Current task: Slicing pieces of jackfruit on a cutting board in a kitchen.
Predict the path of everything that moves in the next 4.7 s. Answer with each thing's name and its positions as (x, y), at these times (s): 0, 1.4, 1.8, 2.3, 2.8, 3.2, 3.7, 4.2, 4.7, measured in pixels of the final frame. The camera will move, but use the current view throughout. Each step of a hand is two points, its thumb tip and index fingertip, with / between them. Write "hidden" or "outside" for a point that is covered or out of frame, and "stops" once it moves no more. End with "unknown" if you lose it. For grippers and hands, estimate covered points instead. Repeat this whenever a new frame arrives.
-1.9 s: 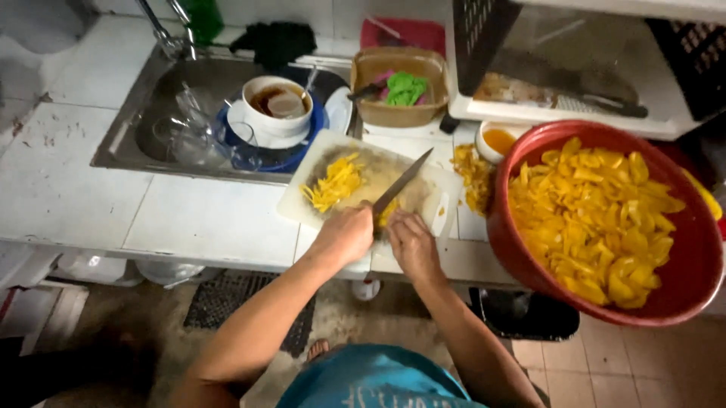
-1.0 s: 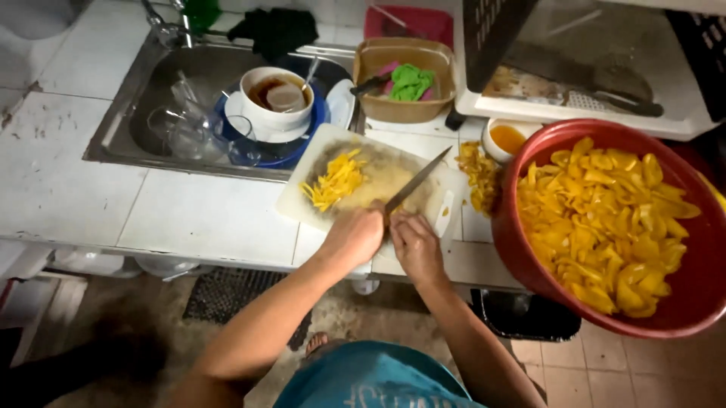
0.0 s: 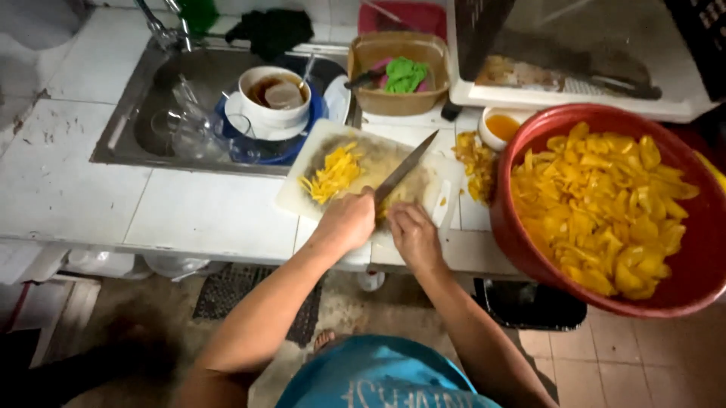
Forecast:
black-handled kitchen knife: (395, 178) (396, 200) (376, 187) (347, 167) (311, 164) (299, 189) (311, 212) (364, 203) (360, 213)
white plastic cutting board: (372, 184) (372, 184) (372, 184) (372, 184) (372, 184) (372, 184) (372, 184) (357, 181) (359, 176)
pile of thin jackfruit strips: (334, 173) (334, 173) (334, 173) (334, 176) (296, 192) (281, 172) (281, 172) (281, 172) (300, 179)
yellow jackfruit piece: (383, 209) (374, 196) (359, 186) (345, 195) hidden hidden hidden hidden hidden
left hand: (367, 208)/(364, 202) (364, 229)/(364, 223) (354, 215)/(354, 212) (321, 204)/(319, 199) (283, 196)/(281, 178) (262, 211)/(265, 188) (309, 230)/(306, 211) (345, 231)/(342, 209) (351, 238)/(347, 213)
right hand: (392, 218)/(393, 218) (392, 220)/(393, 215) (400, 218)/(398, 212) (403, 207)/(402, 197) (336, 200)/(309, 180) (340, 139)/(321, 123) (443, 137)/(439, 117) (345, 137)/(344, 135) (328, 137)/(331, 133)

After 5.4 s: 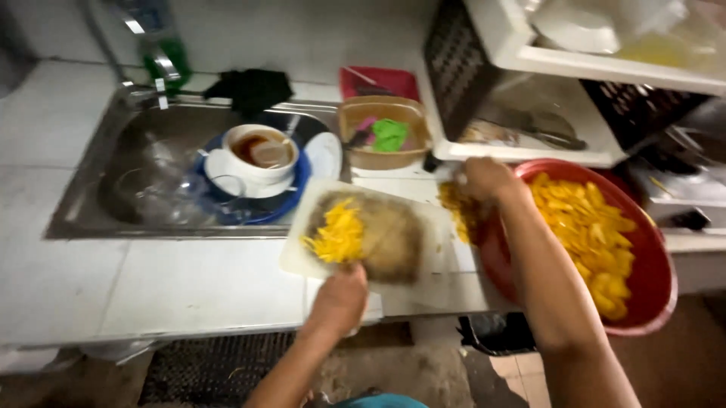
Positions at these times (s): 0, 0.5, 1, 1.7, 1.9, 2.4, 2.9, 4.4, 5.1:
black-handled kitchen knife: (379, 254) (385, 242) (392, 242) (360, 237) (369, 245) (391, 250) (383, 251) (364, 249) (393, 244)
yellow jackfruit piece: hidden hidden (581, 229) (442, 248) (397, 254) stops
left hand: (357, 283)/(352, 270) (365, 276)/(359, 270) (375, 283)/(367, 276) (342, 280)/(332, 281) (350, 287)/(342, 290) (373, 291)/(365, 291) (367, 294)/(358, 294) (350, 290)/(345, 283) (380, 282)/(370, 285)
right hand: (464, 187)/(458, 177) (579, 216)/(582, 204) (565, 239)/(576, 235) (395, 234)/(395, 226) (475, 219)/(467, 221) (557, 233)/(556, 219) (555, 218)/(561, 213) (676, 222)/(723, 199) (585, 231)/(586, 231)

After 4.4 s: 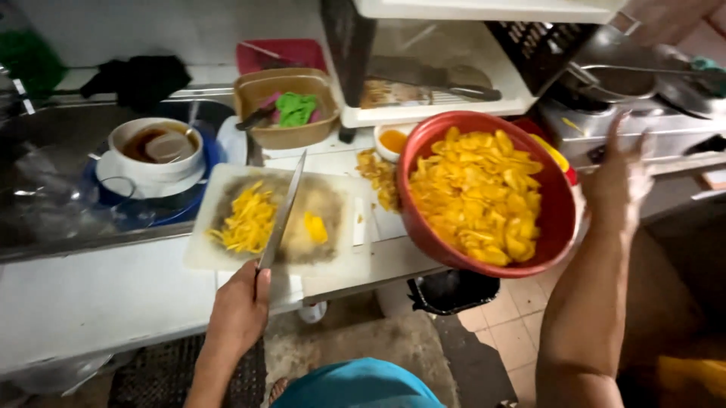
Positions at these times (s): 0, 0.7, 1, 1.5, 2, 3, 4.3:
black-handled kitchen knife: (278, 227) (311, 218) (310, 217) (306, 223) (302, 226) (286, 227) (295, 251)
yellow jackfruit piece: hidden hidden hidden hidden (498, 172) (473, 143) (326, 221)
left hand: (266, 270)/(263, 265) (299, 258)/(292, 262) (296, 259)/(293, 257) (292, 266)/(284, 271) (287, 269)/(281, 269) (274, 274)/(269, 274) (287, 297)/(282, 298)
right hand: (581, 156)/(617, 128) (504, 177)/(505, 176) (501, 171)/(501, 165) (482, 197)/(484, 180) (495, 184)/(499, 171) (473, 153)/(477, 142) (345, 215)/(343, 202)

